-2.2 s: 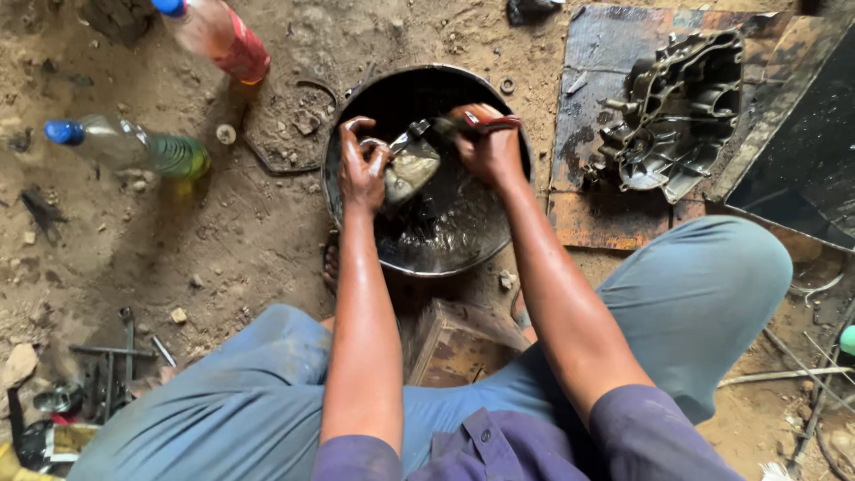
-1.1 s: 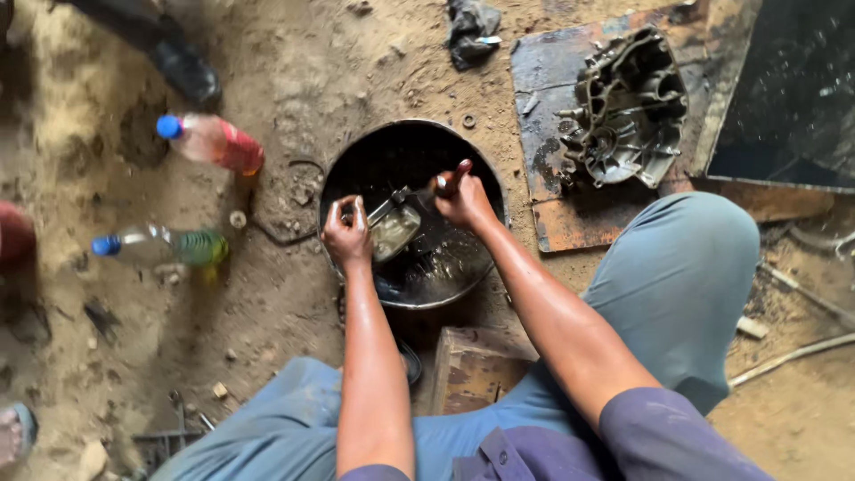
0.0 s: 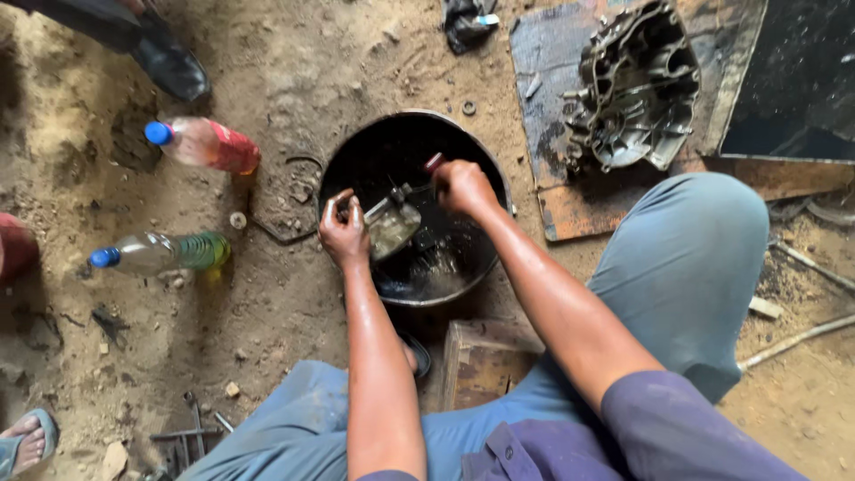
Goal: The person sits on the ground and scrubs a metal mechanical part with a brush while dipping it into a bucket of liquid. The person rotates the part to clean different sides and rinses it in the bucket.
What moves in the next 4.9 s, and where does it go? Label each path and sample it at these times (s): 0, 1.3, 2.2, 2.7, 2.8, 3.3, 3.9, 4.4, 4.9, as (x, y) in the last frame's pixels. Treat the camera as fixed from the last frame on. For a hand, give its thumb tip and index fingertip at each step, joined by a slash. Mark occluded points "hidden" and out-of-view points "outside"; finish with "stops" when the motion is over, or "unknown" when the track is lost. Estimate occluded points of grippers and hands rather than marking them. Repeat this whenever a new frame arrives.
metal engine cover: (391, 224) (385, 238) (397, 242) (391, 240) (383, 238) (378, 228) (374, 222) stops
red-handled brush: (433, 168) (417, 158) (409, 168) (390, 179) (390, 175) (428, 200) (421, 159) (418, 175) (407, 161)
left hand: (354, 197)/(350, 192) (339, 201)/(351, 208) (361, 207)/(360, 212) (327, 202)/(354, 203) (353, 205)/(357, 202) (337, 191)/(336, 203) (329, 199)/(340, 215) (336, 209)/(340, 214) (324, 202)/(342, 205)
right hand: (433, 186)/(438, 179) (390, 189)/(375, 170) (394, 196)/(383, 184) (383, 192)/(369, 183) (377, 195)/(365, 183) (429, 212)/(424, 194) (390, 187)/(383, 175) (409, 183)/(397, 176) (390, 191)/(375, 180)

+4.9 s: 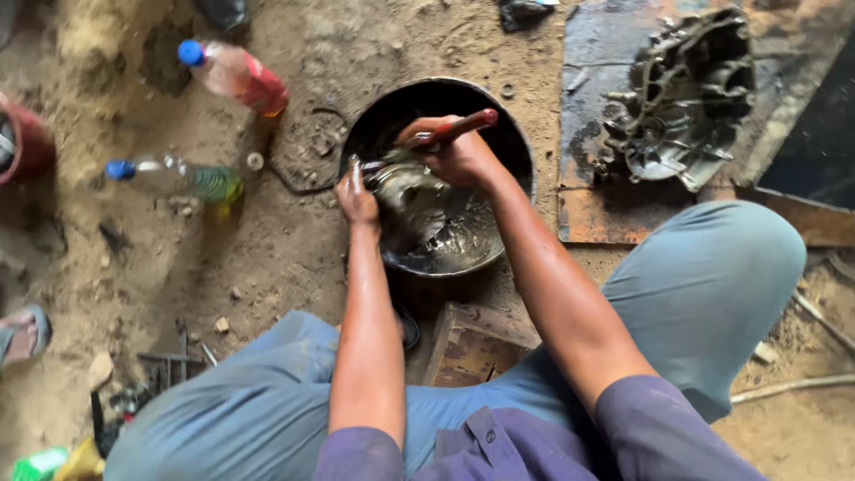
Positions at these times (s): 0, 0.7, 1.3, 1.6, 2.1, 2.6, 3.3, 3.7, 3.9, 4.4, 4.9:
metal engine cover: (406, 191) (401, 193) (411, 208) (409, 206) (402, 187) (411, 174) (410, 163) (410, 154) (415, 148) (420, 140) (431, 140)
red-handled brush: (445, 132) (453, 128) (436, 149) (440, 148) (460, 132) (466, 163) (478, 159) (487, 149) (491, 143) (506, 134) (519, 126)
left hand: (353, 164)/(370, 169) (372, 149)/(382, 150) (382, 156)/(392, 157) (374, 151)/(389, 155) (384, 170)/(374, 145) (390, 161)/(365, 137) (388, 155)/(359, 136) (384, 144)/(354, 130) (391, 146)/(361, 124) (409, 155)/(369, 123) (427, 154)/(381, 127)
right hand: (423, 160)/(409, 147) (415, 146)/(412, 132) (410, 171)/(398, 159) (407, 176)/(391, 166) (435, 139)/(427, 124) (465, 180)/(462, 167) (466, 172)/(464, 157) (470, 163)/(471, 149) (471, 161)/(475, 146) (482, 153)/(492, 142) (490, 147)/(502, 135)

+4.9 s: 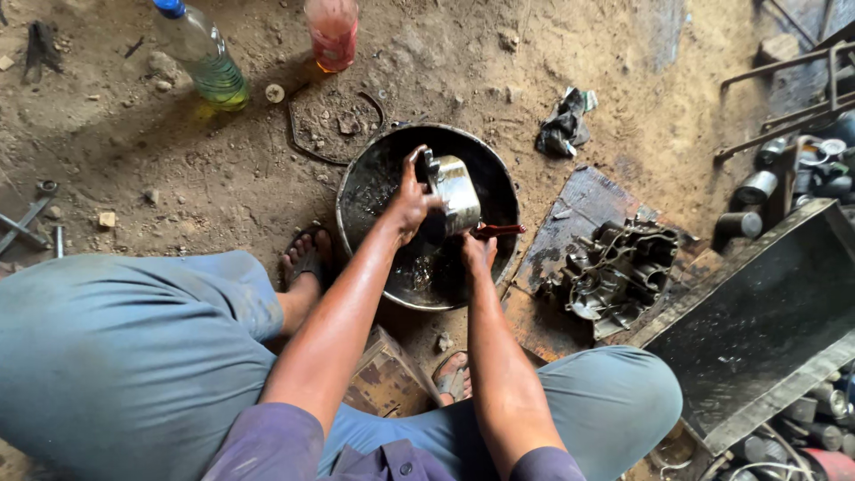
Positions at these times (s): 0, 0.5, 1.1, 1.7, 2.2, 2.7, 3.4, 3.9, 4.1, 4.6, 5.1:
metal engine cover: (453, 194) (450, 191) (448, 193) (440, 180) (440, 183) (443, 186) (451, 198) (449, 204) (452, 217) (440, 184) (444, 185)
red-handled brush: (494, 230) (496, 228) (498, 227) (501, 226) (495, 225) (492, 225) (546, 196) (495, 204) (478, 206) (518, 213) (513, 222)
left hand: (444, 201)/(423, 153) (445, 193)/(430, 151) (438, 175)/(426, 153) (426, 170)/(410, 151) (438, 194)/(411, 165) (440, 186)/(420, 165) (441, 177)/(432, 170) (432, 166)/(430, 165) (428, 158)/(426, 166) (438, 168)/(413, 143) (423, 164)/(421, 161)
right hand: (466, 229)/(477, 226) (469, 224)/(477, 218) (471, 225)/(483, 220) (470, 223)/(478, 216) (470, 225)/(478, 216) (471, 229)/(479, 220) (509, 186)/(512, 173) (445, 191)/(445, 180) (455, 195)/(454, 184) (475, 215)/(469, 201) (477, 204)/(481, 195)

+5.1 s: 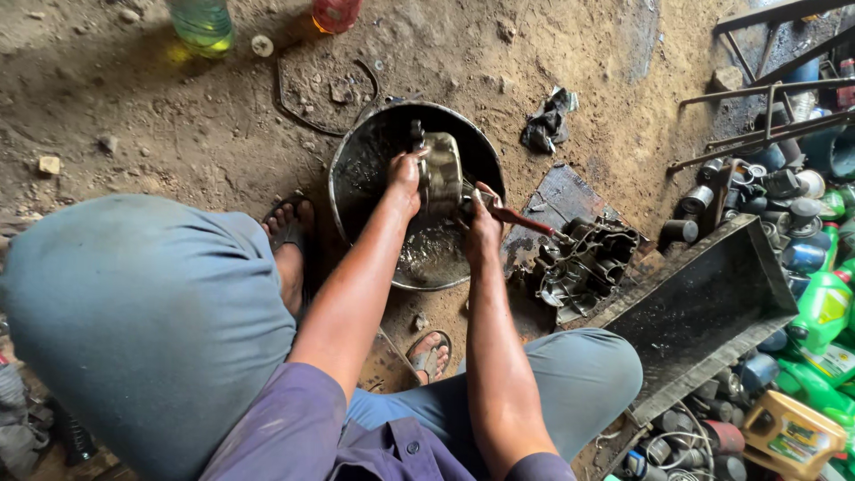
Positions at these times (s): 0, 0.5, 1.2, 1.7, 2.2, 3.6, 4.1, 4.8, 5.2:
metal engine cover: (440, 171) (445, 159) (438, 158) (426, 159) (426, 168) (404, 173) stops
red-handled brush: (505, 214) (513, 208) (499, 214) (472, 215) (523, 206) (453, 219) (440, 199) (427, 195) (461, 199)
left hand: (422, 148)/(419, 144) (430, 146)/(435, 169) (422, 135)/(405, 144) (414, 150)/(397, 147) (450, 197)/(454, 192) (417, 170)/(401, 117) (427, 163)/(412, 125) (424, 163)/(410, 123) (414, 161)/(397, 121)
right hand: (473, 193)/(477, 185) (480, 190)/(486, 179) (482, 199)/(483, 192) (448, 212)/(450, 202) (506, 189)/(506, 186) (450, 207)/(453, 202) (421, 196)/(427, 182) (411, 190)/(419, 176) (451, 196)/(454, 190)

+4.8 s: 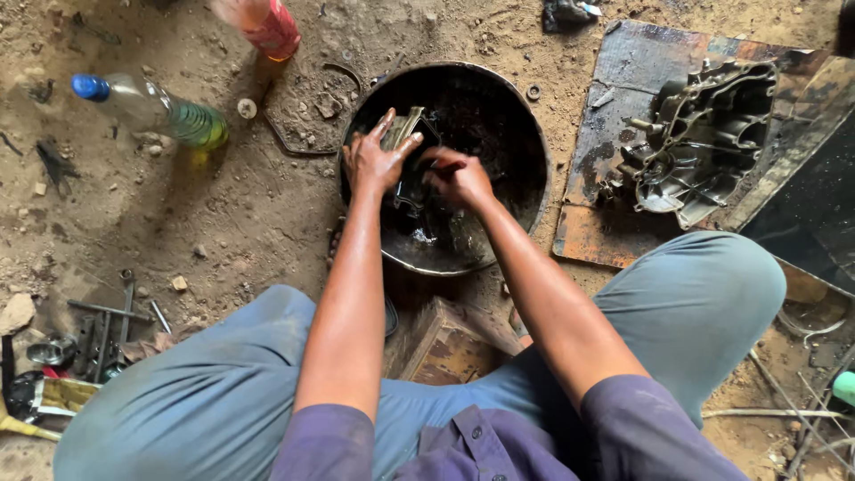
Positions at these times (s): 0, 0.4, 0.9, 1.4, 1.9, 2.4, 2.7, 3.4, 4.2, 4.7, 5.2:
metal engine cover: (407, 160) (409, 165) (421, 201) (422, 194) (425, 178) (415, 168) (416, 171) (404, 170) (429, 157) (421, 163) (423, 166)
red-handled brush: (448, 167) (487, 144) (478, 162) (465, 180) (460, 176) (445, 173) (457, 165) (490, 151) (472, 157) (449, 176) (448, 178)
left hand: (422, 144)/(391, 112) (412, 149)/(380, 119) (420, 157)/(396, 154) (424, 177)/(396, 119) (422, 190)/(396, 143) (408, 156)/(393, 115) (418, 156)/(395, 111) (371, 161)/(368, 137) (410, 166)/(405, 99) (423, 143)/(399, 115) (425, 144)/(404, 115)
right hand: (430, 173)/(429, 154) (475, 149)/(476, 139) (463, 184)/(455, 164) (454, 185)/(448, 163) (441, 183)/(442, 162) (432, 175)/(433, 159) (439, 179)/(442, 160) (480, 160)/(487, 143) (452, 170)/(458, 156) (430, 180)/(426, 164) (426, 189)/(425, 170)

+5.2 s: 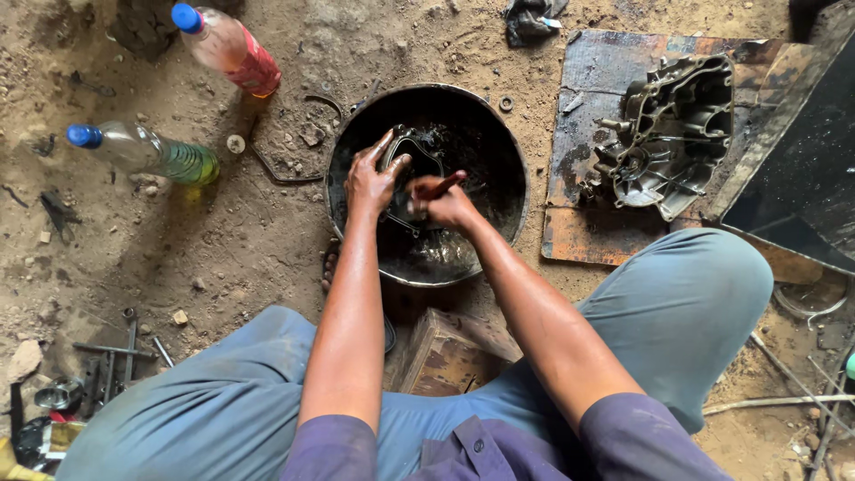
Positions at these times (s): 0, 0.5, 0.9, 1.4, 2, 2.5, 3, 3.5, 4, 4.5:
red-handled brush: (438, 188) (440, 177) (437, 174) (419, 207) (454, 167) (451, 176) (437, 172) (455, 166) (515, 156) (559, 180)
left hand: (411, 158)/(389, 132) (399, 147)/(387, 131) (391, 146)/(381, 135) (386, 143)/(380, 134) (385, 138)/(383, 129) (391, 138)/(386, 131) (392, 138)/(385, 128) (407, 141)/(392, 129) (393, 166)/(365, 138) (398, 197)/(360, 138)
right hand: (417, 201)/(415, 182) (404, 190)/(407, 170) (405, 180)/(410, 160) (401, 192)/(400, 167) (421, 178)/(423, 162) (417, 184)/(418, 164) (427, 195)/(420, 175) (448, 177)/(447, 170) (502, 165)/(509, 158) (527, 163)/(489, 178)

